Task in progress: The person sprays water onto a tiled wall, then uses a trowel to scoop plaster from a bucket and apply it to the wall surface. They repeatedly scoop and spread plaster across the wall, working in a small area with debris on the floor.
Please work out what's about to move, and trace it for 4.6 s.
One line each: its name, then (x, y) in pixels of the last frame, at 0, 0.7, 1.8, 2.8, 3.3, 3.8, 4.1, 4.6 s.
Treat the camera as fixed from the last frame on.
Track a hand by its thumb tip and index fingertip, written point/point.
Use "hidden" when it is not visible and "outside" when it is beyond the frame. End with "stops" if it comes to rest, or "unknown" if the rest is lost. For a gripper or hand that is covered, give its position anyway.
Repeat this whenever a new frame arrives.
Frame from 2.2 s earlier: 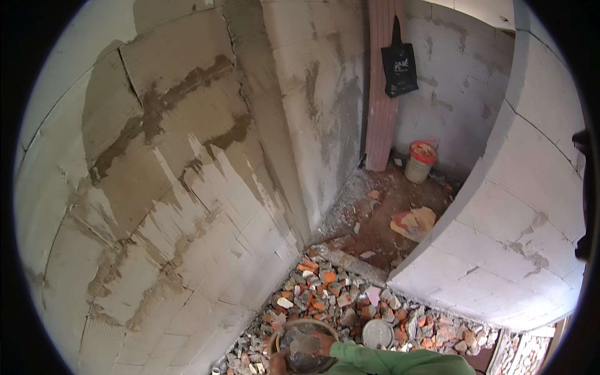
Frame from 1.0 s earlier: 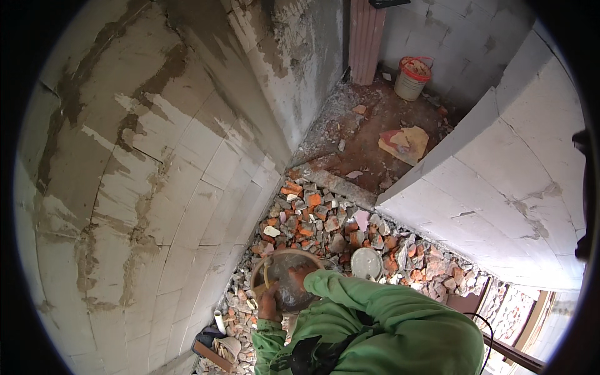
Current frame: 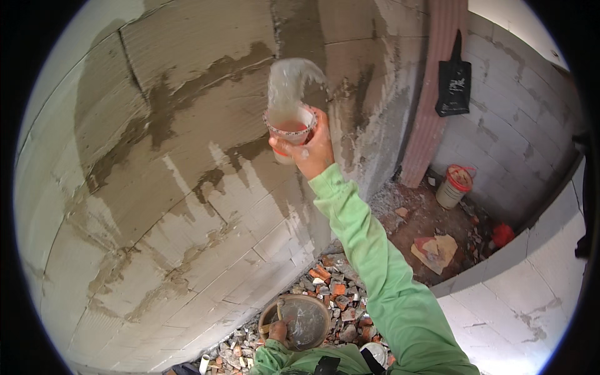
brown water bucket: (295, 322) (297, 351) outside outside outside outside stops
clear plastic cup with red label: (291, 131) (308, 139) hidden (149, 139) (277, 373) (272, 364) (83, 162) (175, 362)
left hand: (289, 318)/(292, 323) (290, 353)/(290, 357) outside outside outside outside outside outside
right hand: (273, 143)/(307, 111) (290, 125)/(297, 118) (309, 364)/(299, 359) (112, 151)/(138, 91) outside/(271, 371) (271, 371)/(265, 361) (56, 164)/(90, 122) (173, 368)/(161, 351)

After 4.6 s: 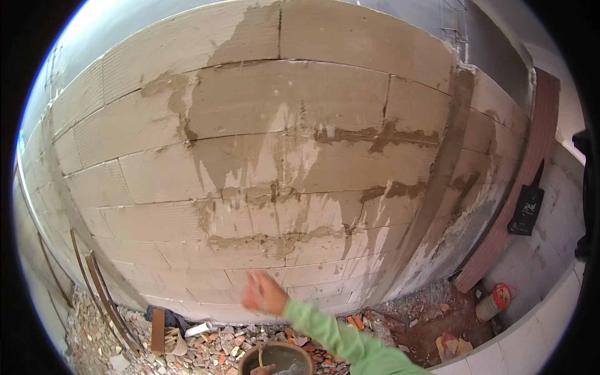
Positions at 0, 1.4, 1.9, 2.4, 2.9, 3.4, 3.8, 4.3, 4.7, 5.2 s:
brown water bucket: (277, 362) (264, 369) (262, 373) (265, 368) (280, 369) (286, 367) (289, 364) (291, 369) (288, 368) (279, 371)
clear plastic cup with red label: (254, 292) (350, 194) (321, 182) (293, 352) (281, 374) (318, 262) (280, 372) (298, 362) (297, 272) (271, 298)
left hand: (272, 363)/(273, 368) (261, 369)/(261, 374) (271, 367)/(272, 374) (277, 370)/(275, 372) (270, 374)/outside (269, 368)/(265, 373) (282, 373)/outside (276, 371)/outside (271, 370)/(268, 374) (269, 373)/outside
right hand: (246, 296)/(250, 277) (340, 201)/(356, 178) (319, 173)/(316, 173) (295, 357)/(289, 344) outside/(278, 368) (316, 255)/(319, 254) outside/(278, 370) (295, 365)/(297, 354) (292, 272)/(306, 266) (264, 296)/(279, 286)

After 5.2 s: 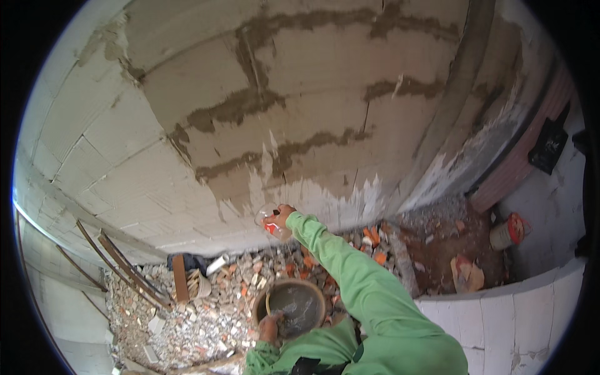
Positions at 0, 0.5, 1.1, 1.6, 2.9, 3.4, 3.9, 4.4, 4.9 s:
brown water bucket: (290, 309) (290, 305) (302, 307) (288, 310) (232, 306) (237, 302) (246, 296) (247, 308) (231, 321)
clear plastic cup with red label: (273, 224) (293, 297) (316, 289) (267, 249) (130, 67) hidden (230, 195) (275, 305) (147, 74)
left hand: (279, 313)/(280, 318) (290, 304)/(291, 309) (283, 302)/(279, 309) (273, 311)/(273, 315) (236, 298)/(243, 303) (244, 296)/(249, 303) (262, 291)/(266, 296) (248, 299)/(255, 303) (240, 311)/(241, 318)
right hand: (264, 224)/(281, 209) (304, 298)/(299, 289) (309, 292)/(315, 279) (259, 254)/(270, 235) (115, 67)/(127, 55) unknown

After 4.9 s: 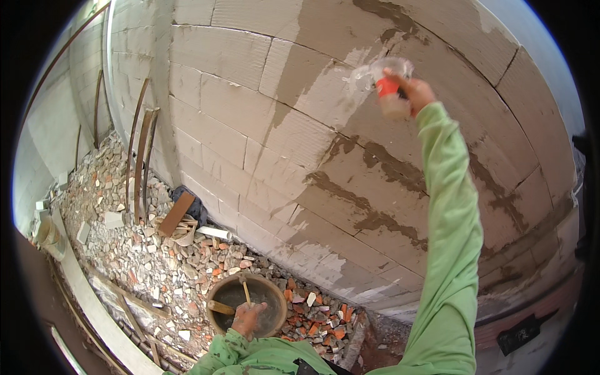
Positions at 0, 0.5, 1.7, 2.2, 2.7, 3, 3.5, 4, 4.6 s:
brown water bucket: (247, 307) (251, 308) (272, 313) (270, 313) (279, 314) (273, 316) (267, 311) (293, 315) (312, 350)
clear plastic cup with red label: (392, 89) (389, 70) (262, 312) (304, 250) (252, 308) (256, 318) (441, 222) (271, 310) (317, 355)
left hand: (264, 305)/(258, 311) (265, 310)/(261, 316) (259, 306)/(255, 312) (254, 303)/(247, 308) (271, 319)/(264, 323) (257, 308)/(252, 314) (256, 298)/(255, 300) (285, 305)/(278, 309) (314, 352)/(307, 350)
right hand: (385, 79)/(393, 87) (376, 61)/(397, 67) (260, 326)/(264, 306) (302, 241)/(299, 239) (252, 321)/(249, 316) (251, 326)/(250, 311) (456, 221)/(450, 216) (262, 316)/(264, 305) (283, 345)/(286, 338)

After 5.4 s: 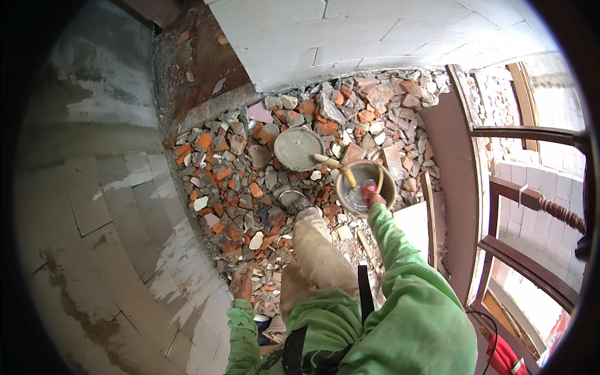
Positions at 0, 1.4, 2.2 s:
gray plaster bucket: (299, 149) (299, 149) (262, 160)
left hand: (244, 265)/(243, 265) (233, 261)/(231, 261) (229, 282)/(230, 282)
right hand: (368, 192)/(367, 194) (311, 126)/(312, 132) (262, 144)/(263, 145)

